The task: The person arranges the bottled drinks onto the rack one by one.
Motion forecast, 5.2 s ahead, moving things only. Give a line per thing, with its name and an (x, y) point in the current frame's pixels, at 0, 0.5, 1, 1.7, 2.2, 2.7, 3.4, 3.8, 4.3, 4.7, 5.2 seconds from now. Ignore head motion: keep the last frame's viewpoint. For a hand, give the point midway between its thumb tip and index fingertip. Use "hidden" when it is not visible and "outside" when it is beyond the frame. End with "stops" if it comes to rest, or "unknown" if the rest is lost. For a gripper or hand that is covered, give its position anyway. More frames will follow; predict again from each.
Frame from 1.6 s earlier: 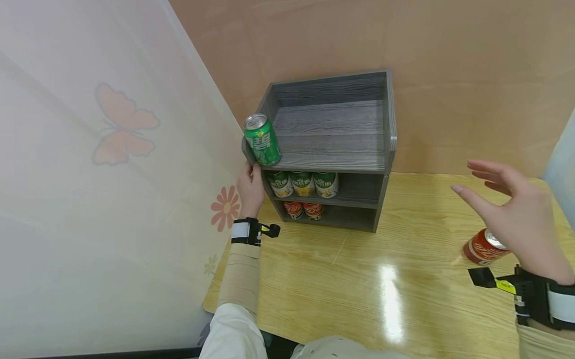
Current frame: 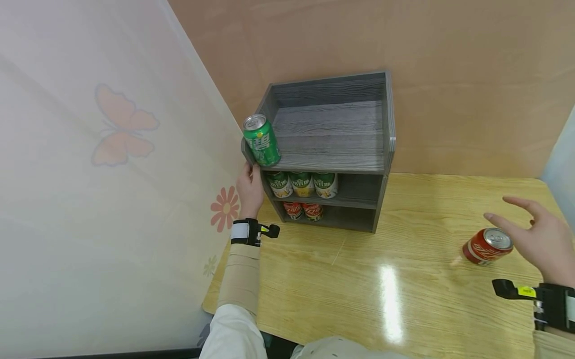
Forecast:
red Coca-Cola can: (487, 246) (487, 246) (487, 246) (488, 246) (487, 246) (487, 247) (486, 249) (485, 250) (461, 246) (444, 240) (427, 234)
right hand: (512, 206) (505, 223) (510, 231) (504, 238) (502, 239) (501, 242) (499, 244) (502, 248) (479, 249) (458, 245) (440, 239)

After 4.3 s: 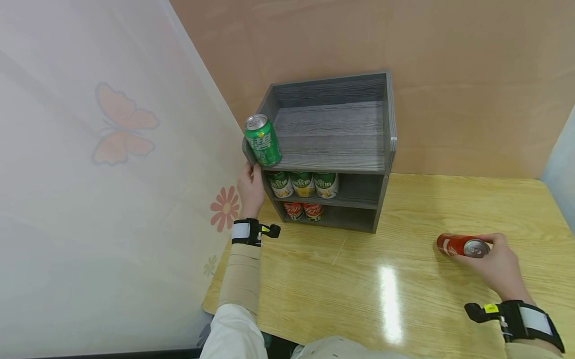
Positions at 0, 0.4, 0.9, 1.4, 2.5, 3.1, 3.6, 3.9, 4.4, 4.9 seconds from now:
red Coca-Cola can: (462, 246) (445, 240) (428, 234) (407, 232) (360, 229) (350, 227) (346, 226) (344, 226) stops
right hand: (479, 249) (459, 245) (440, 239) (419, 239) (369, 235) (358, 234) (354, 232) (352, 232) (352, 230) (349, 225)

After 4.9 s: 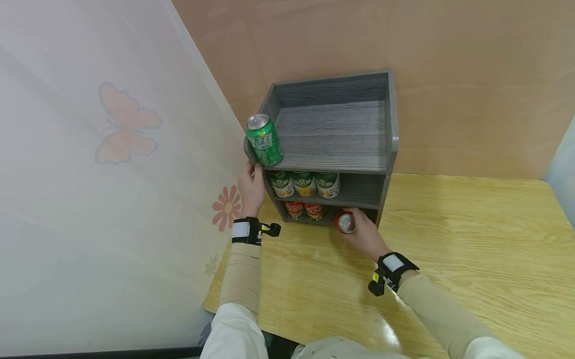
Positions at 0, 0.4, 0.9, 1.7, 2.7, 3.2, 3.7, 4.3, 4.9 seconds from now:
red Coca-Cola can: (345, 221) (344, 217) (342, 213) (340, 213) (337, 215) stops
right hand: (350, 224) (350, 220) (345, 209) (343, 208) (351, 217) (347, 216) (344, 210) (343, 216) unknown

